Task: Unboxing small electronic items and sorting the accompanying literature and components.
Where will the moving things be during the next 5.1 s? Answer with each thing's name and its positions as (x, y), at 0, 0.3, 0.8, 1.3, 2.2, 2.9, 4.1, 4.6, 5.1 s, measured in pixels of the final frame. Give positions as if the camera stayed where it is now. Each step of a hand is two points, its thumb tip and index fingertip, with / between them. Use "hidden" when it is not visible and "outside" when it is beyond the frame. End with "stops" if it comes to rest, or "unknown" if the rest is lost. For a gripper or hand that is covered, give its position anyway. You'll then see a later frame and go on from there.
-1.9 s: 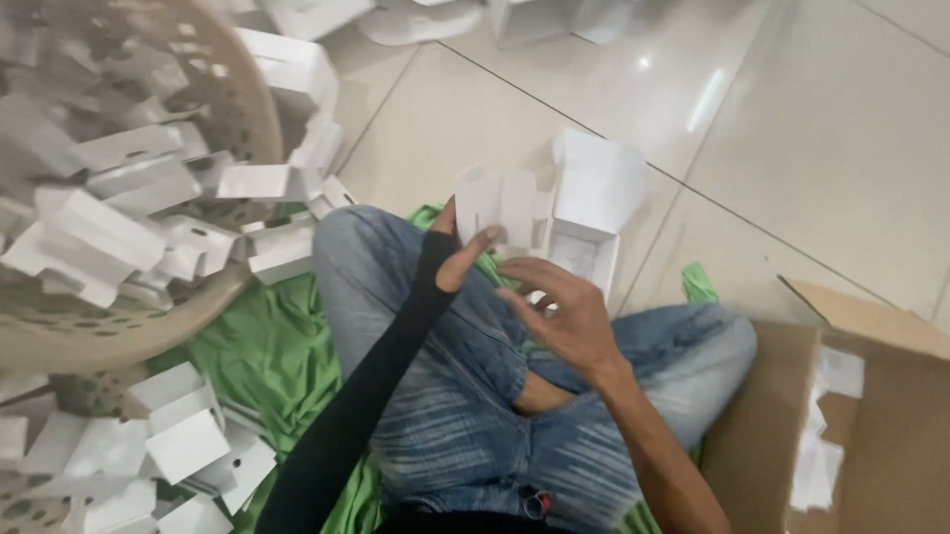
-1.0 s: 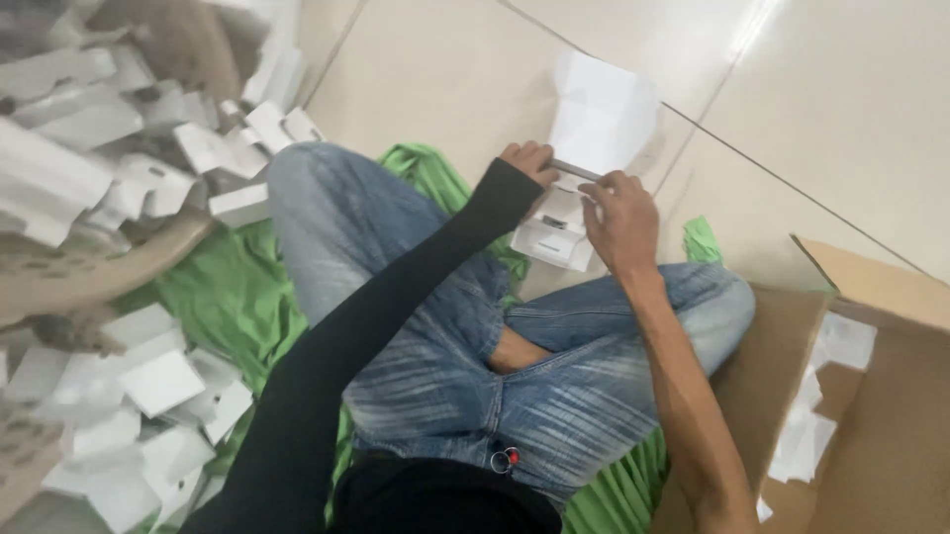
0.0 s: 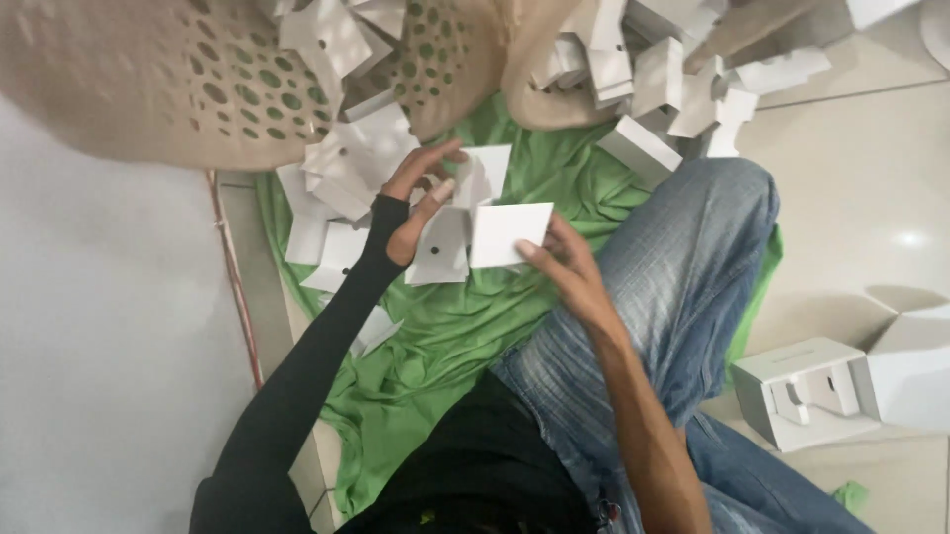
white Jio product box: (831, 389) (831, 389) (831, 389) (831, 389) (873, 392) (881, 443) (856, 413) (847, 408) (872, 399)
white cardboard cover insert with printed icons: (502, 223) (690, 316) (847, 480) (884, 437) (845, 396) hidden hidden hidden hidden
left hand: (453, 197)/(455, 146) (625, 339)/(699, 241) (812, 462)/(897, 426) (848, 419)/(914, 392) (886, 389)/(911, 321) (895, 436)/(925, 377) (789, 395)/(807, 357) (784, 384)/(773, 363) (807, 395)/(797, 370)
right hand: (524, 250)/(523, 219) (731, 360)/(711, 315) outside/(899, 505) (862, 486)/(936, 461) (927, 416)/(939, 417) (874, 454)/(939, 456) (817, 448)/(826, 436) (816, 444)/(812, 435) (823, 436)/(841, 433)

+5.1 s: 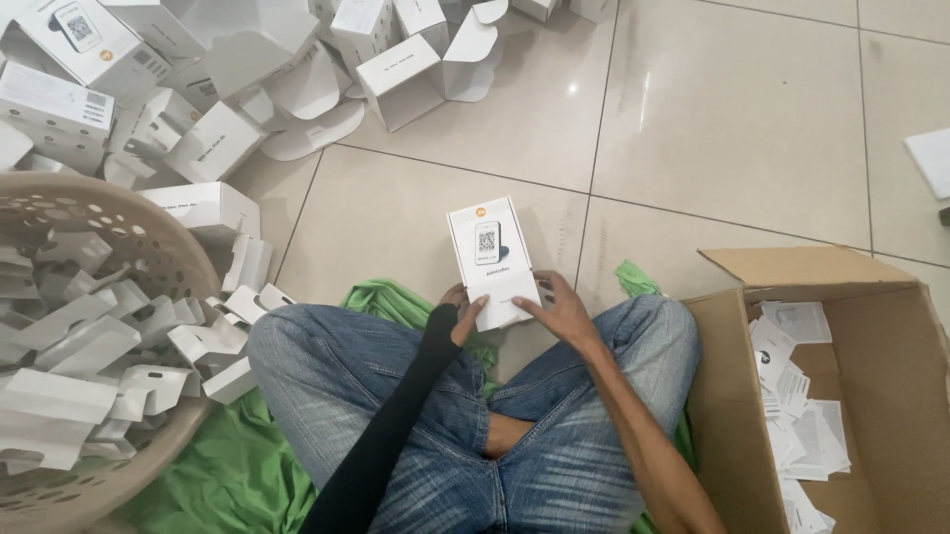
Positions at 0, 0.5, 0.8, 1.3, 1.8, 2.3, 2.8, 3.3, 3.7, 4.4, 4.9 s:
white Jio product box: (493, 261) (574, 245) (638, 226) (697, 81) hidden hidden hidden hidden hidden hidden hidden
white Jio product box: (203, 212) (203, 212) (203, 212) (203, 212) (203, 212) (234, 209) (355, 219) (503, 278) (510, 288) (499, 230) (499, 230)
bunch of Jio paper leaflets: hidden hidden hidden hidden hidden hidden hidden hidden hidden (831, 382) (793, 367)
left hand: (479, 301)/(473, 291) (547, 247)/(539, 207) (585, 267)/(597, 223) (630, 243)/(639, 180) (438, 306)/(429, 245) (242, 198)/(227, 172) (371, 268)/(381, 206) (483, 311)/(456, 299) (465, 329)/(456, 322) (635, 288)/(651, 251) (758, 358)/(771, 339)
right hand: (518, 304)/(535, 278) (592, 260)/(605, 224) (646, 277)/(651, 242) (616, 276)/(642, 219) (600, 296)/(602, 268) (447, 285)/(459, 233) (447, 265)/(457, 235) (536, 285)/(541, 267) (548, 285)/(552, 265) (639, 399)/(637, 366) (787, 387)/(832, 372)

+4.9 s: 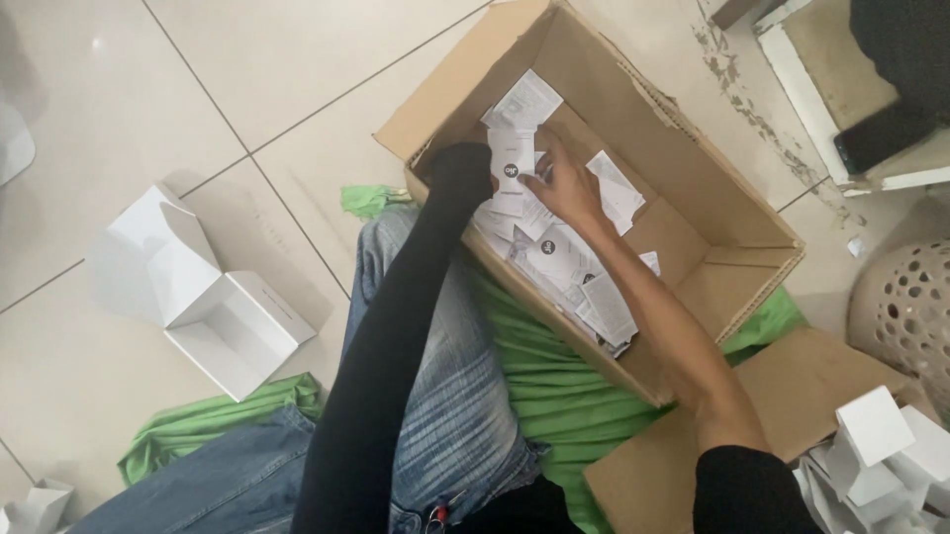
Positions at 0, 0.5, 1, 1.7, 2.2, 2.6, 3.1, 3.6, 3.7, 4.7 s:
bunch of Jio paper leaflets: (512, 163) (547, 136) (551, 133) (551, 117) (528, 114) (528, 115) (523, 117) (452, 124) (413, 146) (272, 342)
left hand: (496, 174)/(489, 151) (502, 148)/(493, 146) (508, 145)/(503, 142) (524, 115)/(525, 101) (508, 124)/(509, 112) (512, 118)/(507, 110) (502, 114)/(499, 117) (435, 136)/(425, 115) (401, 155)/(377, 102) (276, 341)/(257, 323)
right hand: (523, 182)/(540, 137) (566, 144)/(562, 144) (572, 142)/(564, 141) (570, 132)/(566, 123) (517, 236)/(501, 201) (527, 222)/(515, 210) (563, 187)/(553, 175) (531, 178)/(523, 158) (529, 202)/(523, 179) (288, 338)/(259, 297)

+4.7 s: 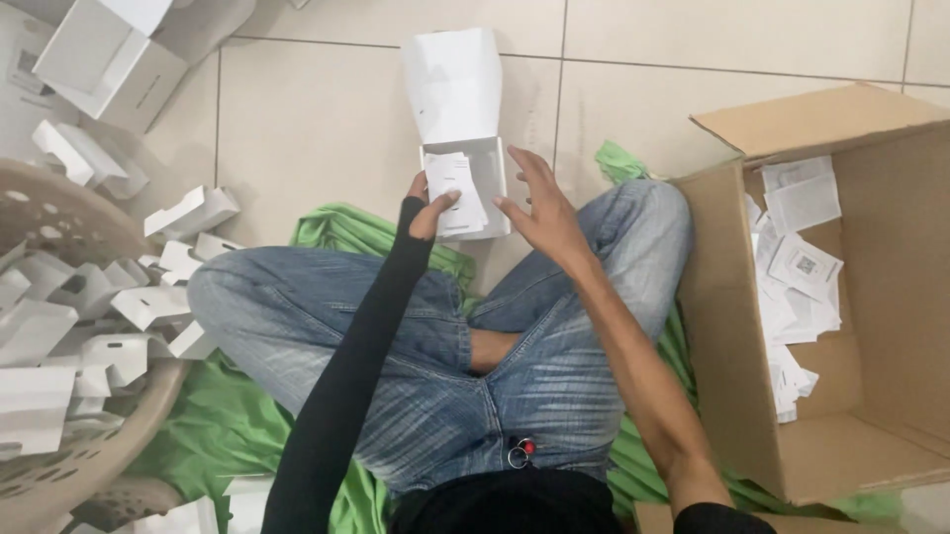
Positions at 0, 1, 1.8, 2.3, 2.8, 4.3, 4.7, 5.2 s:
bunch of Jio paper leaflets: (454, 193) (469, 223) stops
folded white cardboard insert: (193, 212) (165, 198) (438, 211) (449, 209) (450, 192) (458, 197) stops
white cardboard cover insert with printed icons: hidden hidden hidden hidden hidden (170, 491) (336, 340) (480, 213)
left hand: (460, 195)/(451, 169) (130, 201)/(106, 186) (399, 211)/(393, 183) (421, 204)/(420, 181) (425, 203)/(420, 190) (137, 501)/(118, 498) (219, 375)/(205, 321) (423, 276)/(384, 189)
right hand: (504, 200)/(513, 151) (161, 172)/(185, 166) (472, 240)/(454, 214) (476, 195)/(466, 172) (458, 195)/(450, 177) outside (363, 356)/(342, 330) (552, 216)/(554, 176)

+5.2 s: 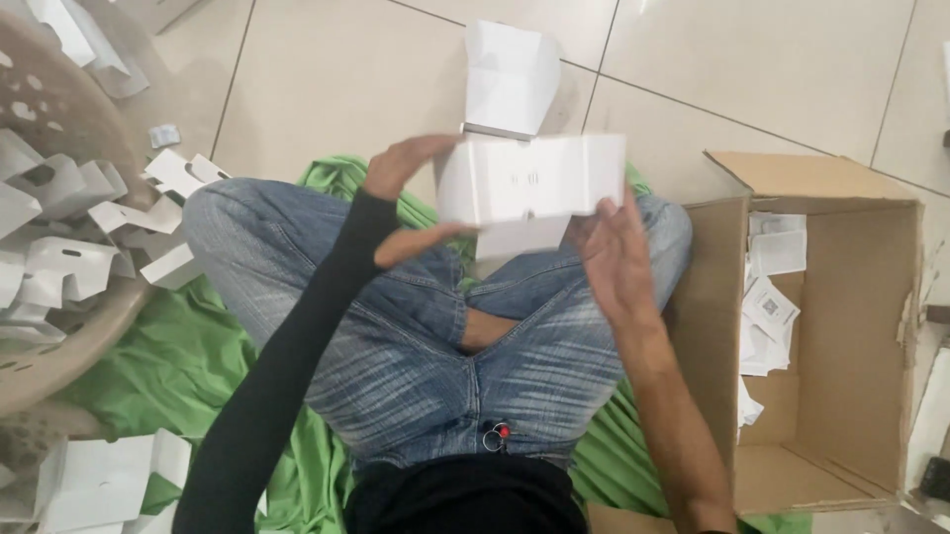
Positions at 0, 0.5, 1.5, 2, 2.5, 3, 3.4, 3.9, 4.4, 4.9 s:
white Jio product box: (508, 89) (508, 89) (529, 100) (559, 108) (560, 136) (536, 177) (539, 159) (548, 156) (714, 74) outside
white cardboard cover insert with printed icons: (531, 184) (539, 131) (515, 149) hidden hidden hidden hidden hidden hidden hidden
left hand: (466, 231)/(453, 136) (491, 149)/(493, 77) (497, 115)/(463, 66) (506, 138)/(490, 81) (501, 162)/(485, 93) (497, 167)/(474, 125) (492, 233)/(467, 182) (495, 204)/(469, 168) (586, 146)/(597, 85) (627, 144)/(633, 108)
right hand: (601, 201)/(605, 167) (572, 167)/(585, 88) (545, 125)/(578, 84) (552, 141)/(569, 96) (540, 162)/(560, 112) (545, 162)/(566, 121) (535, 225)/(555, 179) (551, 207)/(564, 185) (646, 147)/(656, 117) (655, 139)/(670, 100)

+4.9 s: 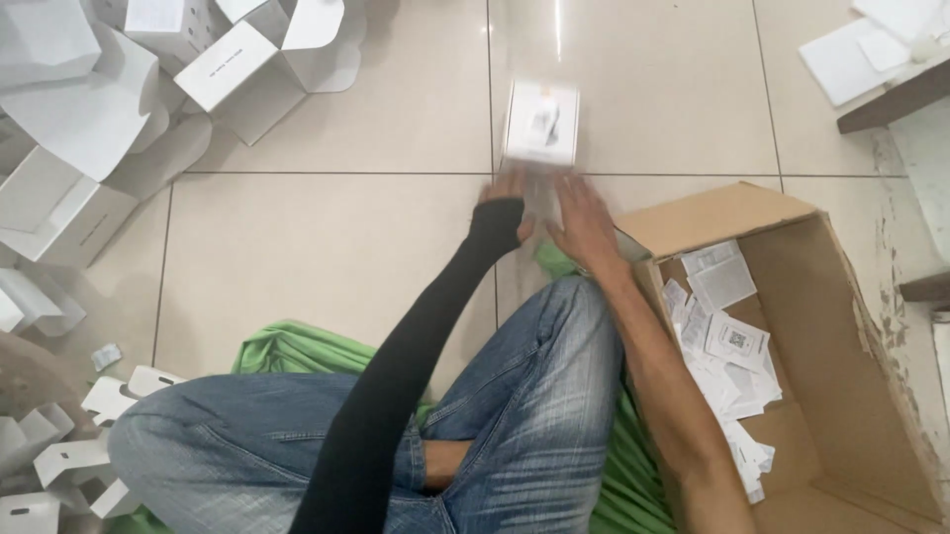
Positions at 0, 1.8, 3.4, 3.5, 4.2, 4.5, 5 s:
white product box with QR label: hidden hidden hidden outside outside (235, 68) (274, 102)
open white product box with printed icons: hidden hidden (394, 114) (390, 102) (319, 141) (214, 131) (140, 105)
open white Jio product box: hidden hidden (387, 30) (369, 13) (332, 211) (226, 248) (226, 248)

